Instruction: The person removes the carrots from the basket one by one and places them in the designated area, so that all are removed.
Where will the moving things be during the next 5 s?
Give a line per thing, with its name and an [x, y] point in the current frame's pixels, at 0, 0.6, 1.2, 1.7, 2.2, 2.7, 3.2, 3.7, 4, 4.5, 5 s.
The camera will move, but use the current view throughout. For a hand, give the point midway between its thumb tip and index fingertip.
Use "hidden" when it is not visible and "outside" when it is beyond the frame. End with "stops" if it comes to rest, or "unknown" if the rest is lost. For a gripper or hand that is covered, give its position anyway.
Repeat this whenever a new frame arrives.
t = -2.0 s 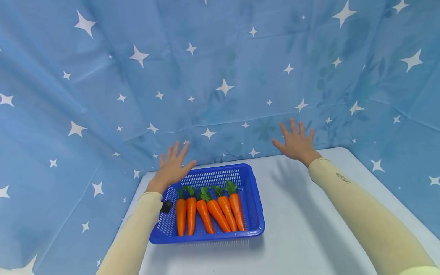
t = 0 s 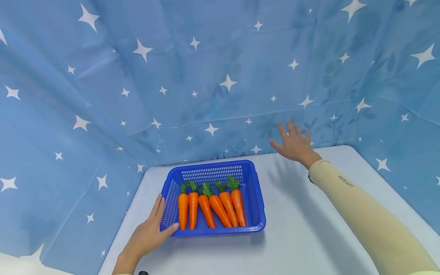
right hand: [279, 133] [263, 135] [246, 148] [238, 158] [232, 163] [230, 169] [231, 170] [230, 174] [230, 180] [231, 189] [235, 191]

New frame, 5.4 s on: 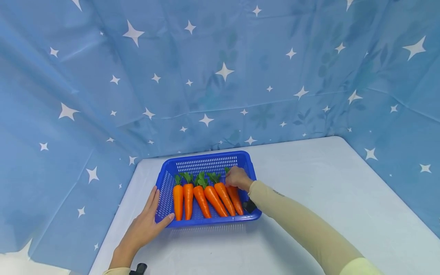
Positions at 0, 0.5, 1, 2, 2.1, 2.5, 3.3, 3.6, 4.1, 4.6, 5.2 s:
orange carrot with green leaves: [233, 192] [233, 191] [232, 189] [231, 183] [231, 182] [237, 178] [260, 168] [268, 171] [274, 179] [271, 188] [269, 191]
right hand: [231, 185] [230, 182] [228, 178] [227, 169] [228, 168] [234, 164] [257, 154] [266, 157] [272, 167] [270, 176] [268, 180]

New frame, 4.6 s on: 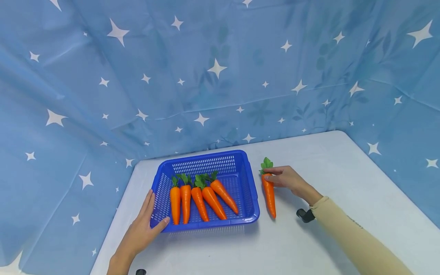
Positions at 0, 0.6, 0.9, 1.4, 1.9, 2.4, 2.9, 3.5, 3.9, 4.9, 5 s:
orange carrot with green leaves: [269, 189] [267, 190] [267, 191] [266, 192] [264, 192] [260, 192] stops
right hand: [268, 176] [267, 179] [266, 179] [267, 178] [269, 172] [273, 163] [271, 151] [262, 142] [250, 136] [217, 140] [215, 141]

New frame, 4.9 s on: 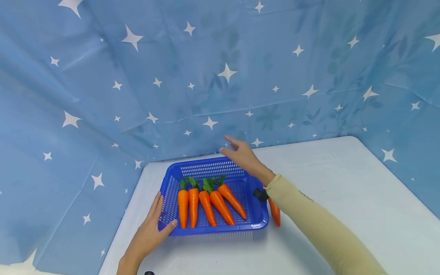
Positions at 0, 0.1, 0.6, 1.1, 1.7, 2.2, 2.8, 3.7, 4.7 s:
right hand: [226, 143] [224, 144] [216, 154] [215, 163] [214, 174] [215, 184] [216, 189] [224, 192] [224, 193]

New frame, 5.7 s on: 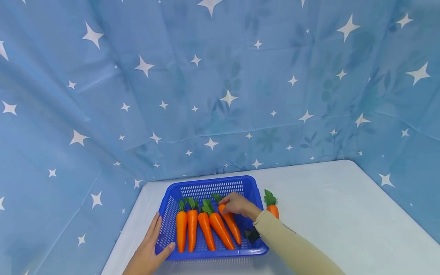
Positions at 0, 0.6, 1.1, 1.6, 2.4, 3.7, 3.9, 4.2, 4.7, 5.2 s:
orange carrot with green leaves: [228, 218] [226, 214] [223, 211] [224, 205] [236, 198] [266, 192] [270, 193] [279, 198] [284, 204] [285, 210]
right hand: [224, 210] [222, 206] [220, 203] [222, 196] [233, 188] [265, 182] [269, 183] [279, 187] [284, 194] [286, 200]

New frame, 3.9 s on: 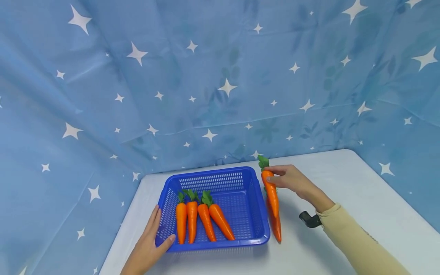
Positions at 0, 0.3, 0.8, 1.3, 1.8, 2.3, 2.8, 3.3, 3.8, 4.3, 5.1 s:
orange carrot with green leaves: [270, 186] [279, 190] [284, 196] [285, 201] stops
right hand: [269, 176] [279, 179] [284, 185] [286, 192] [285, 195] [284, 196] [285, 191] [283, 184] [280, 173] [270, 164] [250, 151]

